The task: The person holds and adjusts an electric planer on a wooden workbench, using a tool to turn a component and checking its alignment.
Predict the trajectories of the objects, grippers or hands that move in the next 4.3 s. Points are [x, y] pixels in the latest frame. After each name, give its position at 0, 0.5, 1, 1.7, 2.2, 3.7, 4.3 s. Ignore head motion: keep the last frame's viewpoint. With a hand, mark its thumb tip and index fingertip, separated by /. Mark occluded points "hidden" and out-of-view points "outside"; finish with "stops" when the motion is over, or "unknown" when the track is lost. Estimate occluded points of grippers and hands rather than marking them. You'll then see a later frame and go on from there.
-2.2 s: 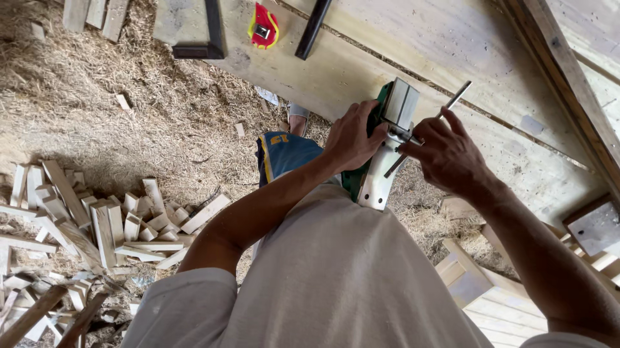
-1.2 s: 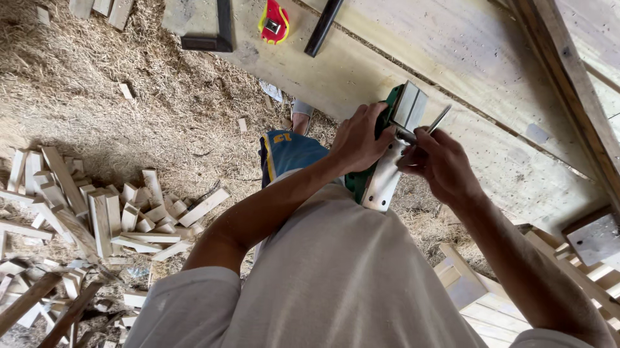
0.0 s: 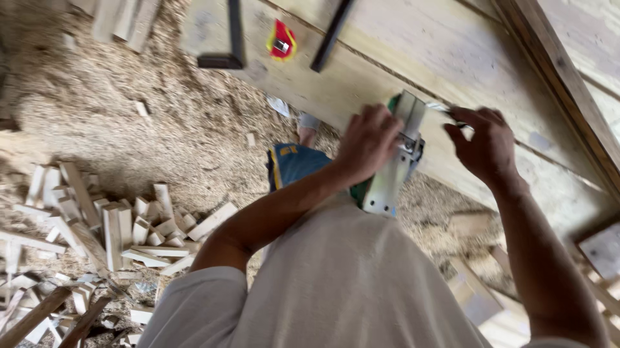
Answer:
green electric planer: [393, 155] [389, 167] [384, 174] [371, 167] [388, 149] [384, 141] [385, 130]
metal T-handle socket wrench: [446, 110] [465, 139] [465, 148] [465, 146] [452, 135] [445, 129] [430, 156]
left hand: [397, 141]/[393, 123] [392, 145]/[393, 141] [392, 161]/[389, 150] [383, 154]/[376, 144] [388, 155]/[382, 142] [385, 127]/[369, 98] [401, 120]/[408, 80]
right hand: [445, 131]/[445, 120] [449, 135]/[457, 130] [451, 141]/[454, 134] [450, 140]/[457, 133] [439, 135]/[449, 125] [445, 148]/[443, 135] [419, 162]/[409, 154]

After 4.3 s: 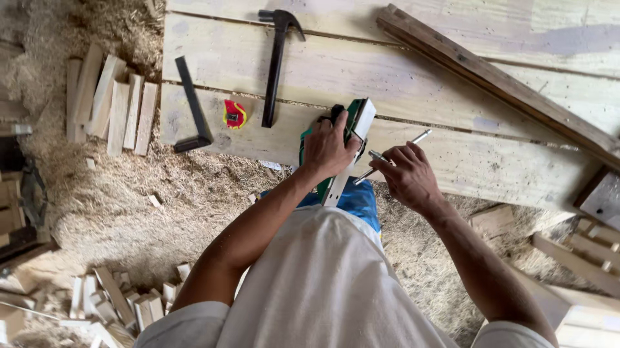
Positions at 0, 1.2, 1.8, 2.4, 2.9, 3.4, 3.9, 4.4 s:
green electric planer: [343, 153] [372, 153] [369, 155] [374, 154] [371, 154] stops
metal T-handle socket wrench: [389, 159] [394, 170] [386, 176] [450, 171] [386, 173] [388, 160] [390, 174] [392, 169]
left hand: [353, 139]/[343, 107] [381, 153]/[392, 126] [380, 152]/[390, 123] stops
right hand: [384, 168]/[371, 165] [377, 185]/[371, 172] [392, 177]/[386, 174] [464, 176]/[458, 165] [373, 182]/[366, 172] [377, 183]/[370, 170] [380, 178]/[381, 172] [376, 179]/[369, 168]

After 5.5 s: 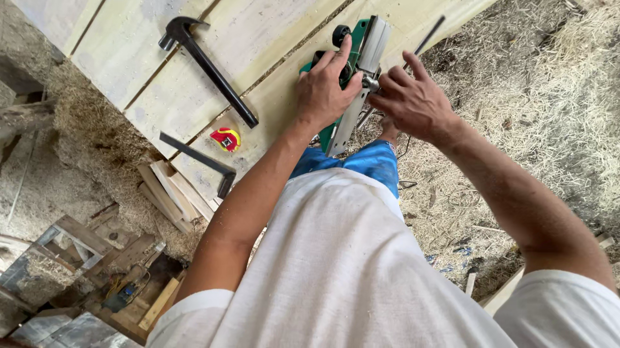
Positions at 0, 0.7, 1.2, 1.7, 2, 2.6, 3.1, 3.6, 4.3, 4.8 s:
metal T-handle socket wrench: [393, 79] [395, 94] [392, 88] [382, 93] [385, 101] [390, 93] [382, 94] [388, 100] [384, 88] [373, 103]
left hand: [360, 79]/[347, 34] [362, 76]/[350, 31] [363, 80]/[355, 36] [363, 77]/[356, 31] [366, 76]/[361, 30] [363, 80]/[356, 36] [365, 82]/[358, 38] [363, 83]/[354, 41] stops
right hand: [388, 108]/[368, 99] [383, 98]/[380, 92] [381, 109]/[367, 101] [371, 102]/[366, 98] [403, 84]/[390, 80] [385, 114]/[367, 102] [372, 106]/[365, 95] [391, 90]/[381, 87] [381, 114]/[364, 101] [362, 110]/[364, 102]

